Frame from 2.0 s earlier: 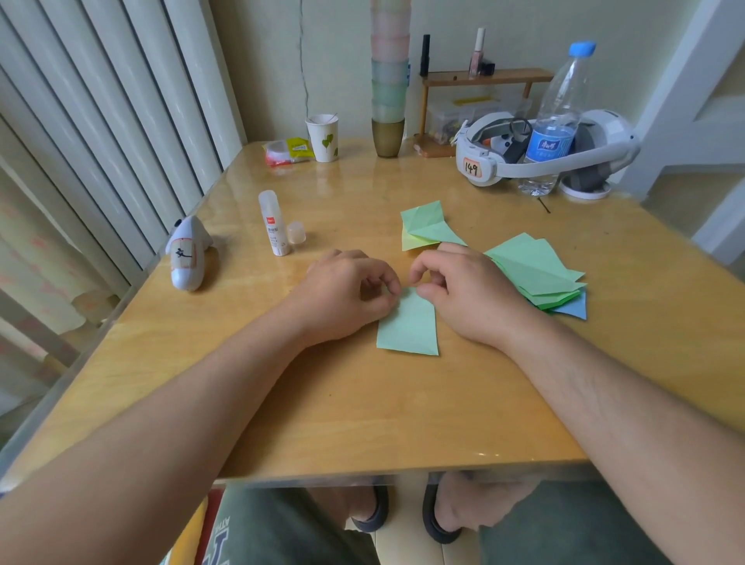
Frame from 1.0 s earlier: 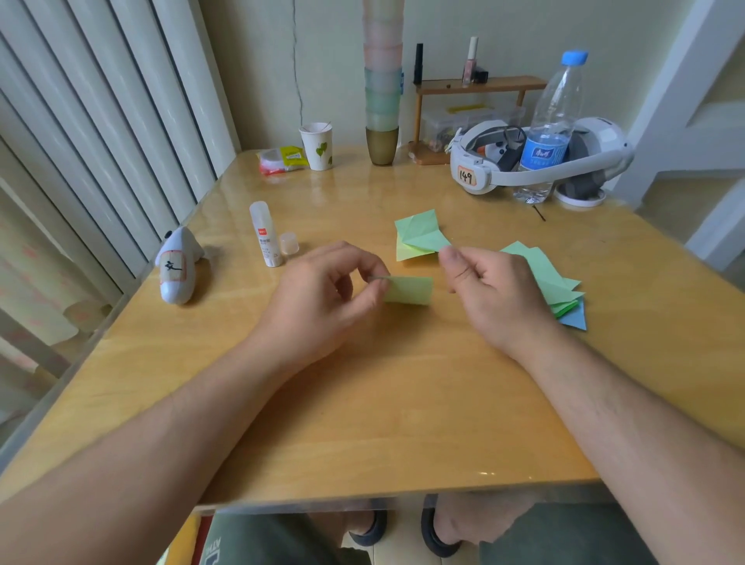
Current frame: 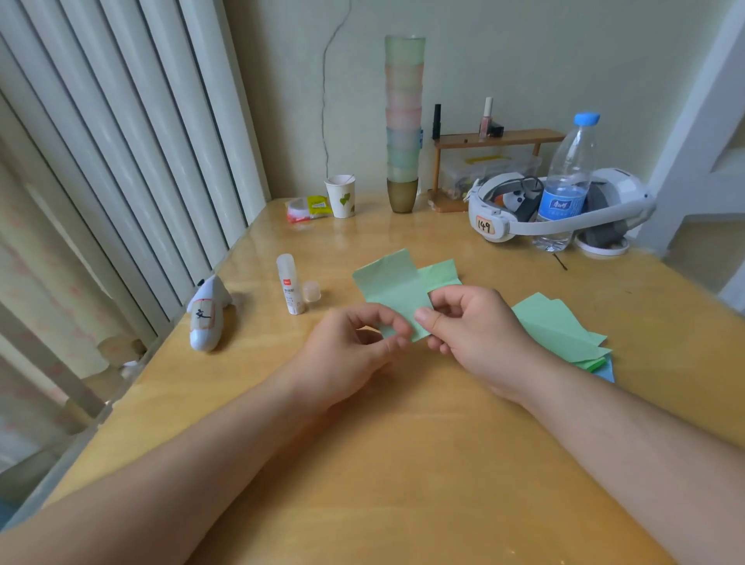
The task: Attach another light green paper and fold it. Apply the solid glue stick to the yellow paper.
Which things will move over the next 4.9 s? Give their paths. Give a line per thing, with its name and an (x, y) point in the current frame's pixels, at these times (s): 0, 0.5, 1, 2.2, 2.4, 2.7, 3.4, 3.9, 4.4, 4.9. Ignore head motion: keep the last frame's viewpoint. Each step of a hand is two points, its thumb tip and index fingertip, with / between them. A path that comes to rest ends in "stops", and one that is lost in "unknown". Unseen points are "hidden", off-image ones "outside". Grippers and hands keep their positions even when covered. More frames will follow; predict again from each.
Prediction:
light green rectangular paper: (395, 291) (344, 233) (333, 263) (337, 268) stops
yellow rectangular paper: hidden hidden hidden (433, 310) (391, 310) (375, 299) (385, 327) (398, 367) stops
creased light green paper: (440, 276) (440, 276) (440, 276) (431, 291) (422, 317) (424, 339) (445, 338) (467, 317) (476, 293) (476, 293)
white glue stick: (290, 284) (290, 284) (290, 284) (290, 284) (290, 284) (290, 284) (290, 284) (290, 284) (290, 284) (335, 266)
left hand: (410, 338)/(406, 336) (355, 289)/(365, 279) (362, 299)/(360, 280) (411, 318)/(420, 318) (374, 324)/(385, 322) (364, 328)/(375, 327) (380, 352)/(391, 349) (395, 337)/(389, 343) (317, 286)/(272, 264) (345, 275)/(352, 266)
right hand: (417, 311)/(421, 314) (361, 249)/(364, 241) (358, 270)/(341, 267) (456, 303)/(450, 305) (445, 325)/(432, 326) (427, 365)/(417, 357) (436, 325)/(440, 317) (458, 304)/(460, 299) (415, 303)/(416, 297) (398, 284)/(401, 297)

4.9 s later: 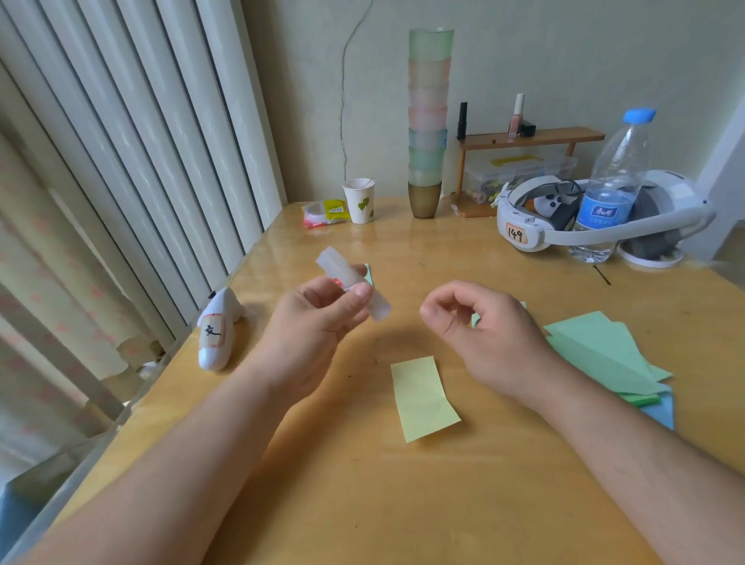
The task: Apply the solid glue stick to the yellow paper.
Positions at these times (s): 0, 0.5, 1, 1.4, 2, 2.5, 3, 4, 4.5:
yellow rectangular paper: (423, 397) (423, 397) (422, 403) (436, 421) (433, 418) (431, 415) (433, 423) stops
white glue stick: (353, 283) (408, 294) (493, 284) (486, 295) (472, 319) (439, 345) (429, 352) (448, 335) (432, 354)
left hand: (365, 294)/(371, 281) (414, 327)/(408, 308) (419, 393)/(397, 369) (421, 372)/(409, 370) (420, 388)/(387, 369) (426, 402)/(384, 371) (426, 415)/(387, 361) (426, 414)/(386, 364) (426, 420)/(391, 365)
right hand: (424, 305)/(426, 319) (432, 290)/(407, 313) (518, 238)/(490, 270) (485, 271)/(479, 282) (456, 299)/(458, 315) (416, 347)/(422, 349) (404, 353)/(412, 353) (422, 333)/(433, 341) (407, 358)/(419, 359)

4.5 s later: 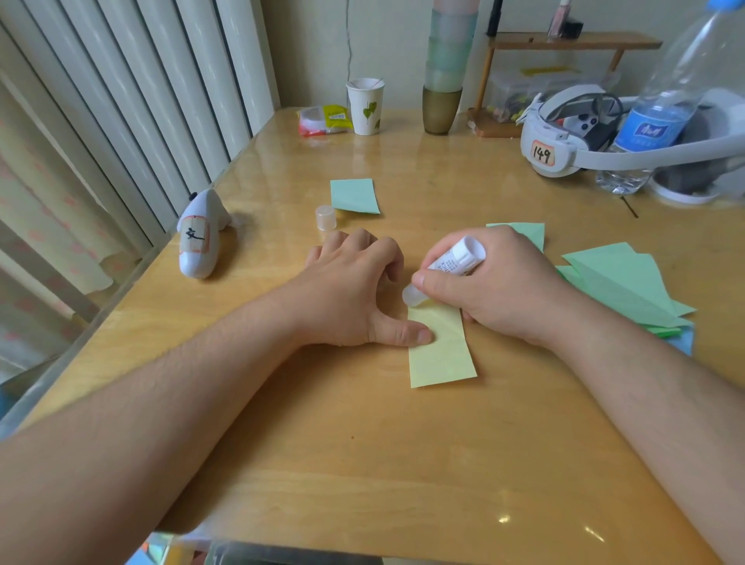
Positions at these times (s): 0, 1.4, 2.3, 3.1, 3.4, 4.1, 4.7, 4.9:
white glue stick: (445, 270) (445, 274) (468, 252) (480, 277) (488, 260) (443, 279) (479, 276) (489, 256)
left hand: (431, 340)/(395, 284) (425, 355)/(411, 283) (426, 345)/(408, 279) (430, 346)/(409, 276) (429, 346)/(410, 277) (428, 346)/(410, 276) (426, 352)/(409, 279) (426, 352)/(409, 279)
right hand: (415, 275)/(429, 277) (415, 280)/(429, 281) (434, 253)/(450, 263) (451, 285)/(466, 286) (455, 260)/(473, 268) (412, 283)/(438, 284) (444, 283)/(475, 281) (447, 247)/(481, 261)

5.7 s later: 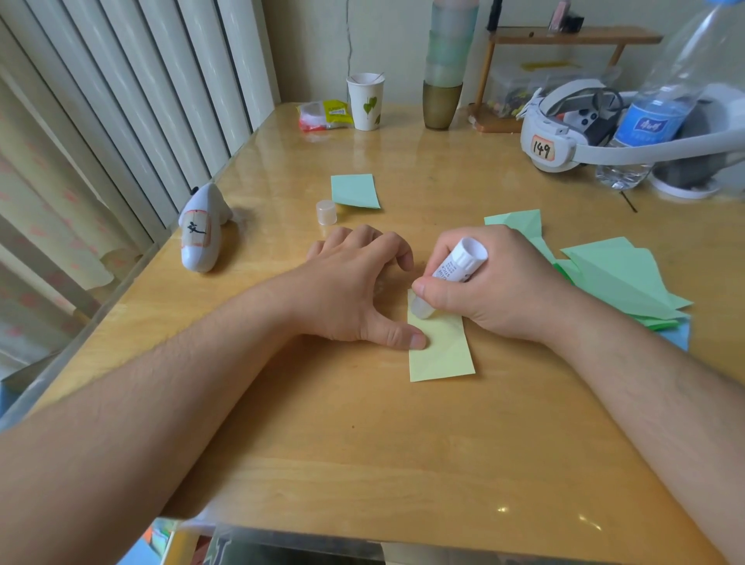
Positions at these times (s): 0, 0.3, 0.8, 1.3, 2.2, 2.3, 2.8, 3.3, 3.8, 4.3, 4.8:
white glue stick: (448, 276) (481, 275) (466, 261) (440, 279) (477, 258) (461, 273) (445, 284) (484, 286) (484, 265) (446, 291) (484, 290)
right hand: (415, 285)/(438, 287) (448, 283)/(475, 285) (428, 260)/(445, 265) (403, 286)/(426, 288) (438, 255)/(448, 265) (425, 270)/(437, 282) (415, 288)/(424, 291) (452, 295)/(465, 299) (452, 265)/(463, 274) (415, 293)/(428, 296) (451, 296)/(475, 299)

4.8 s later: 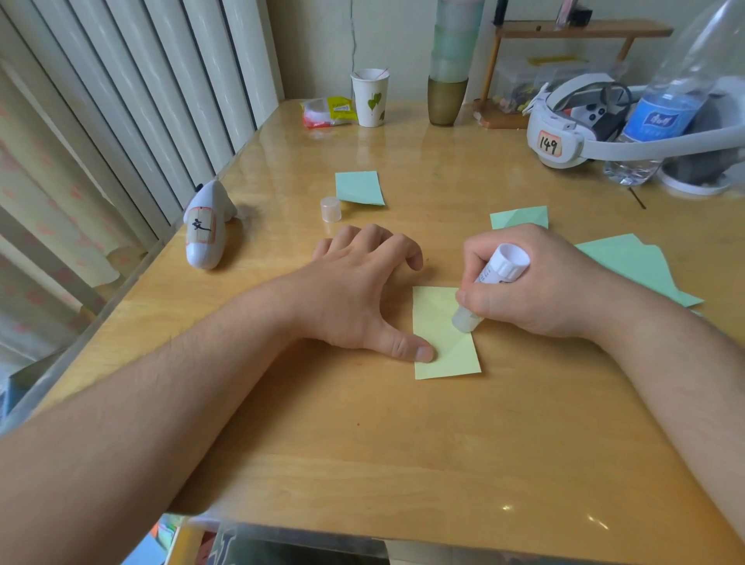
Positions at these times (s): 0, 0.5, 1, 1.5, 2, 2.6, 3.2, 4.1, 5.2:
white glue stick: (490, 288) (481, 271) (450, 292) (491, 290) (499, 262) (467, 298) (503, 291) (465, 302) (458, 299)
left hand: (432, 358)/(418, 271) (430, 362)/(419, 273) (429, 363)/(420, 271) (429, 362)/(420, 274) (430, 363)/(419, 273) (425, 369)/(424, 275) stops
right hand: (457, 294)/(481, 296) (447, 270)/(470, 279) (419, 299)/(432, 296) (452, 301)/(478, 300) (462, 261)/(484, 269) (435, 309)/(447, 306) (465, 301)/(490, 298) (435, 315)/(449, 307) (425, 309)/(442, 303)

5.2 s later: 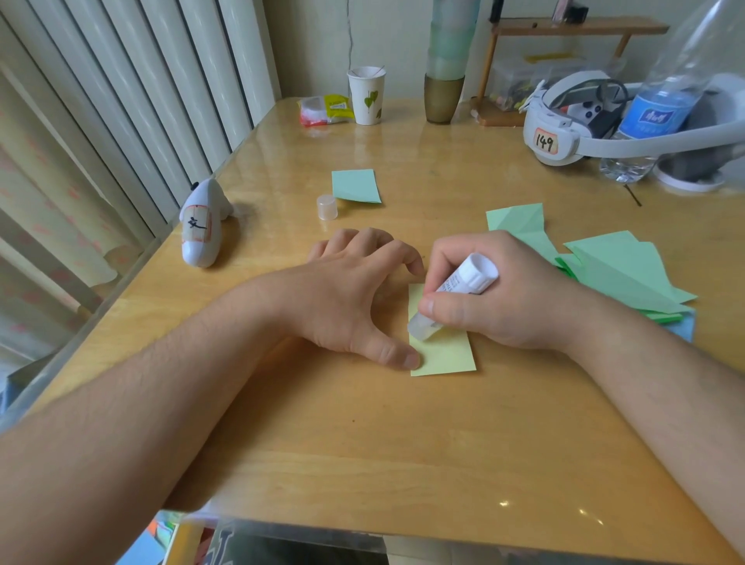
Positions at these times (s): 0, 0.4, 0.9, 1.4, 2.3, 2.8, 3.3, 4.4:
white glue stick: (453, 296) (451, 301) (487, 297) (509, 260) (466, 289) (457, 303) (489, 305) (453, 308)
right hand: (419, 306)/(437, 300) (416, 311)/(435, 305) (454, 311)/(475, 304) (474, 254)/(492, 266) (432, 285)/(461, 289) (423, 305)/(452, 301) (452, 313)/(484, 303) (417, 311)/(449, 306)

